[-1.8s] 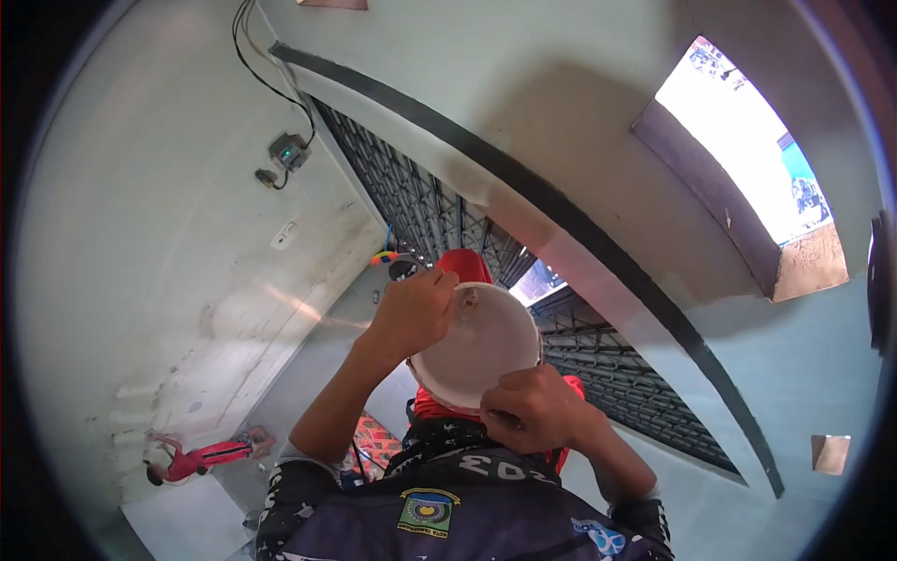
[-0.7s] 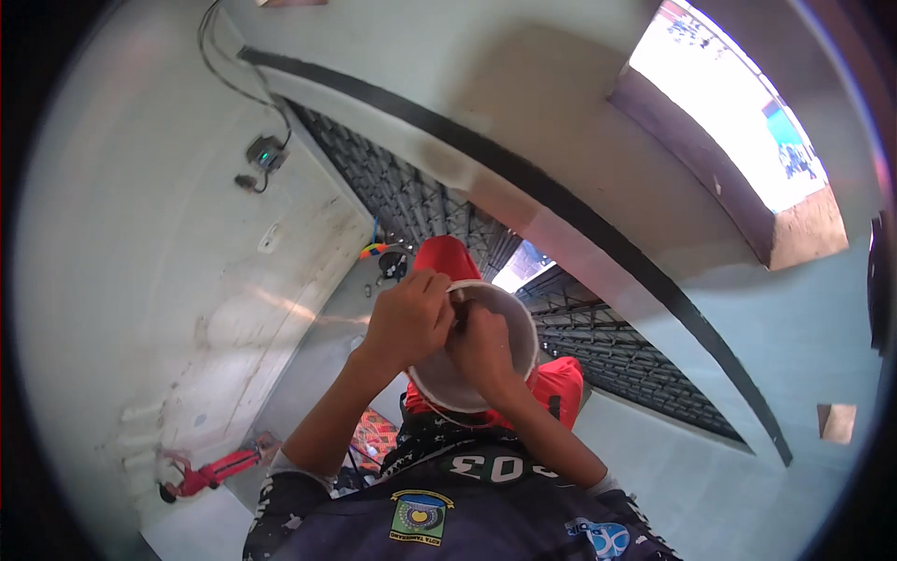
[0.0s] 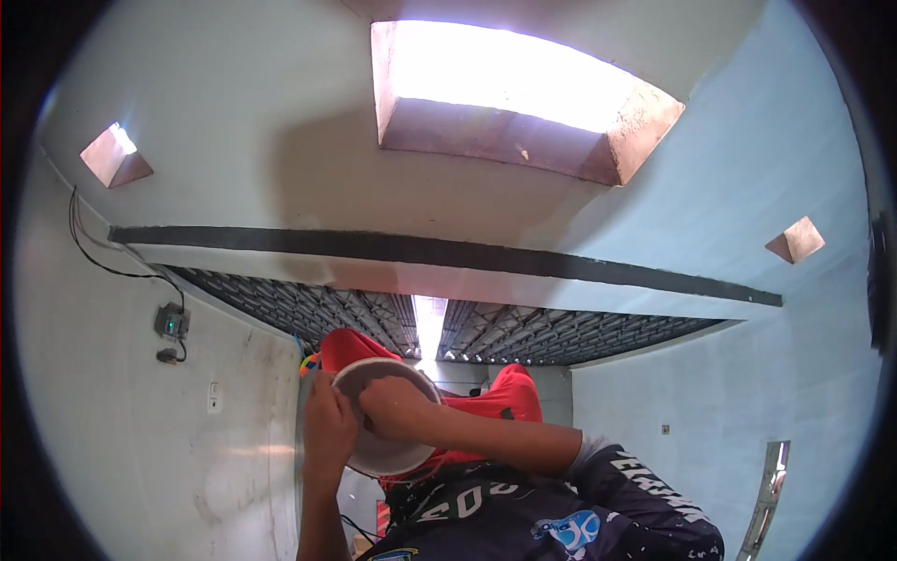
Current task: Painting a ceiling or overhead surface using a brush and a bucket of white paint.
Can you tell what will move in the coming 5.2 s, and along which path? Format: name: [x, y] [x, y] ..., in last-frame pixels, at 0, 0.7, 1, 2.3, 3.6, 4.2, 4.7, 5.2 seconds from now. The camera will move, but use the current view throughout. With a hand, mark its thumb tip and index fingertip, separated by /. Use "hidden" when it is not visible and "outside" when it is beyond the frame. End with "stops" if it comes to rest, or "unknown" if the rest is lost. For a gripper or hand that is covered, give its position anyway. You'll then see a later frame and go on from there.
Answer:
paintbrush: [365, 393] [377, 400] [369, 420] [371, 392] [376, 385] [389, 383] [389, 372] [378, 426]
left hand: [334, 384]/[333, 381] [341, 371]/[344, 366] [341, 372]/[346, 365] [338, 376]/[345, 370] [321, 368]/[352, 368] [328, 361]/[348, 362] [329, 362]/[347, 367] [328, 363]/[348, 370]
right hand: [370, 416]/[376, 409] [398, 411]/[403, 405] [392, 432]/[396, 427] [390, 420]/[375, 399] [382, 403]/[377, 390] [402, 379]/[408, 366] [407, 379]/[411, 367] [415, 434]/[407, 424]

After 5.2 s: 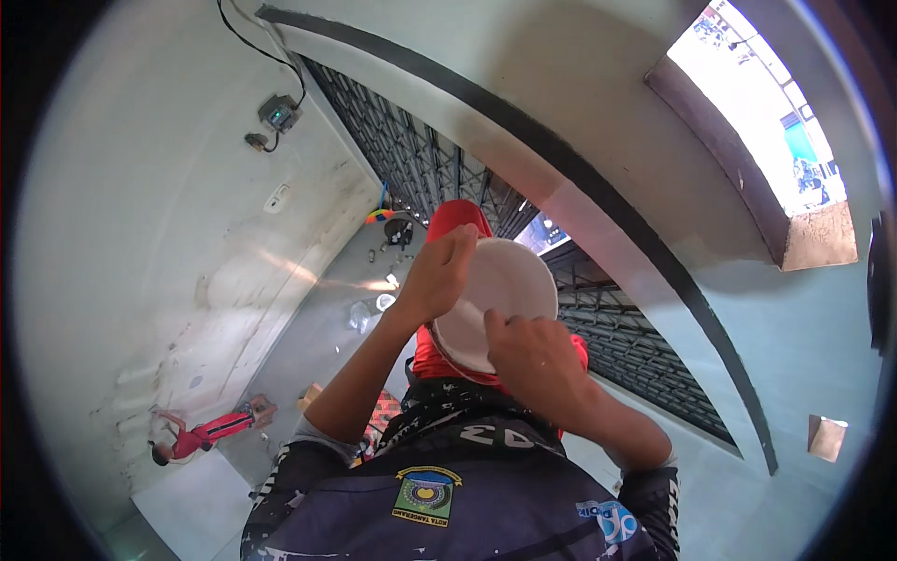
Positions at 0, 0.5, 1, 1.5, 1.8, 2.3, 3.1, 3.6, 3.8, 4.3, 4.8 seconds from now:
white paint bucket: [493, 304] [489, 309] [487, 311] [491, 311] [492, 309] [491, 309] [487, 309] [491, 306] [480, 304] [485, 300] [476, 293]
paintbrush: [475, 316] [474, 323] [482, 325] [457, 352] [530, 277] [462, 322] [489, 247] [498, 327] [522, 258] [601, 314] [695, 294]
right hand: [505, 346]/[505, 332] [506, 357]/[504, 342] [520, 351]/[519, 335] [501, 378]/[498, 364] [542, 312]/[548, 298] [494, 343]/[493, 326] [505, 305]/[498, 286] [530, 342]/[526, 321] [540, 294]/[546, 282] [620, 357]/[605, 348] [683, 312]/[684, 312]

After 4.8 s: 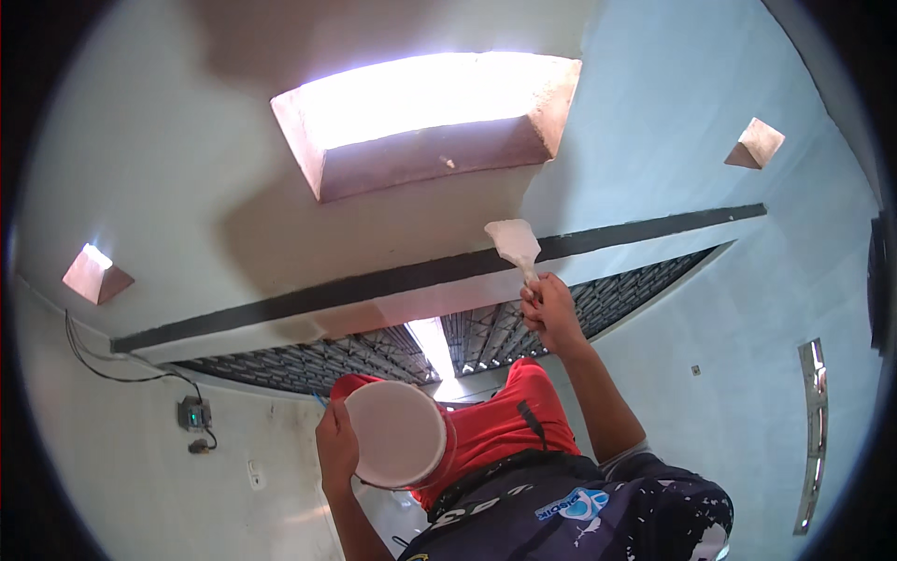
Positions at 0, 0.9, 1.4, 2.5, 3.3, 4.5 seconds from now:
paintbrush: [523, 259] [524, 245] [538, 206] [553, 203] [534, 238] [521, 264]
right hand: [530, 280]/[532, 279] [530, 253]/[533, 257] [547, 227]/[548, 230] [564, 214]/[566, 223] [541, 242]/[541, 248] [524, 267]/[522, 274]

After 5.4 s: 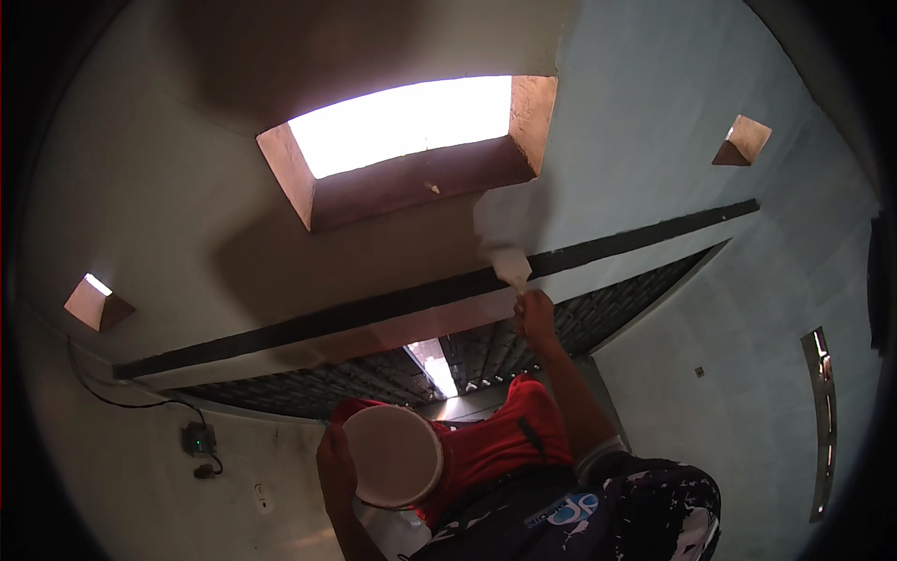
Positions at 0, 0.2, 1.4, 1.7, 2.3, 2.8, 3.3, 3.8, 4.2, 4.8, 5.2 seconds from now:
paintbrush: [517, 278] [520, 288] [517, 284] [515, 275] [525, 230] [527, 264] [533, 248] [521, 241] [514, 277] [523, 241] [536, 274]
right hand: [523, 290]/[521, 295] [525, 295]/[522, 300] [521, 292]/[519, 300] [521, 282]/[519, 287] [533, 244]/[534, 251] [533, 269]/[531, 276] [546, 266]/[545, 273] [526, 245]/[527, 255] [523, 286]/[522, 293] [530, 257]/[530, 262] [542, 279]/[541, 284]

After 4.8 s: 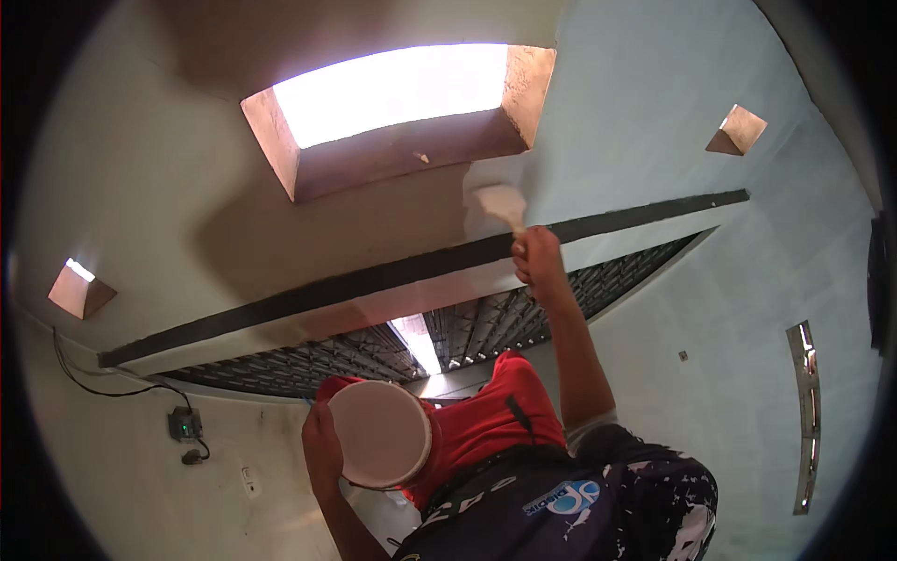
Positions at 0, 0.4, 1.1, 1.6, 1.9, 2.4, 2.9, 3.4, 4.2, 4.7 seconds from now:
paintbrush: [512, 216] [524, 250] [532, 243] [525, 241] [532, 244] [529, 244] [528, 245] [530, 249] [555, 208] [554, 208]
right hand: [519, 232]/[519, 237] [530, 256]/[529, 261] [539, 249]/[540, 256] [531, 247]/[532, 255] [537, 248]/[538, 255] [533, 243]/[535, 253] [533, 243]/[533, 253] [535, 249]/[536, 259] [569, 228]/[571, 239] [566, 226]/[563, 234]

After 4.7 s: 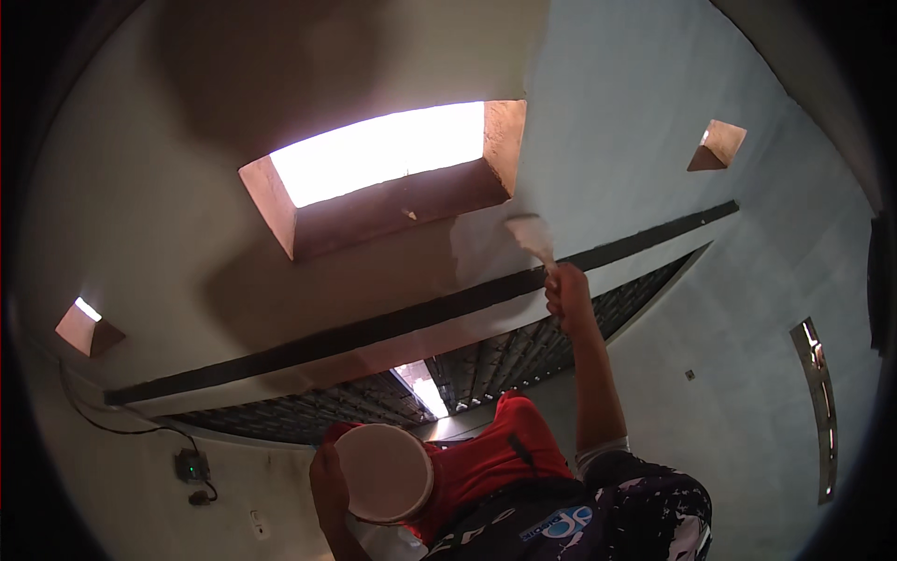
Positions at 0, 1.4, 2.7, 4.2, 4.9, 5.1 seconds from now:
paintbrush: [541, 248] [552, 198] [563, 206] [572, 144] [496, 296] [474, 275]
right hand: [554, 265]/[552, 273] [566, 214]/[565, 223] [580, 221]/[582, 232] [594, 167]/[589, 176] [501, 301]/[502, 309] [480, 286]/[481, 293]

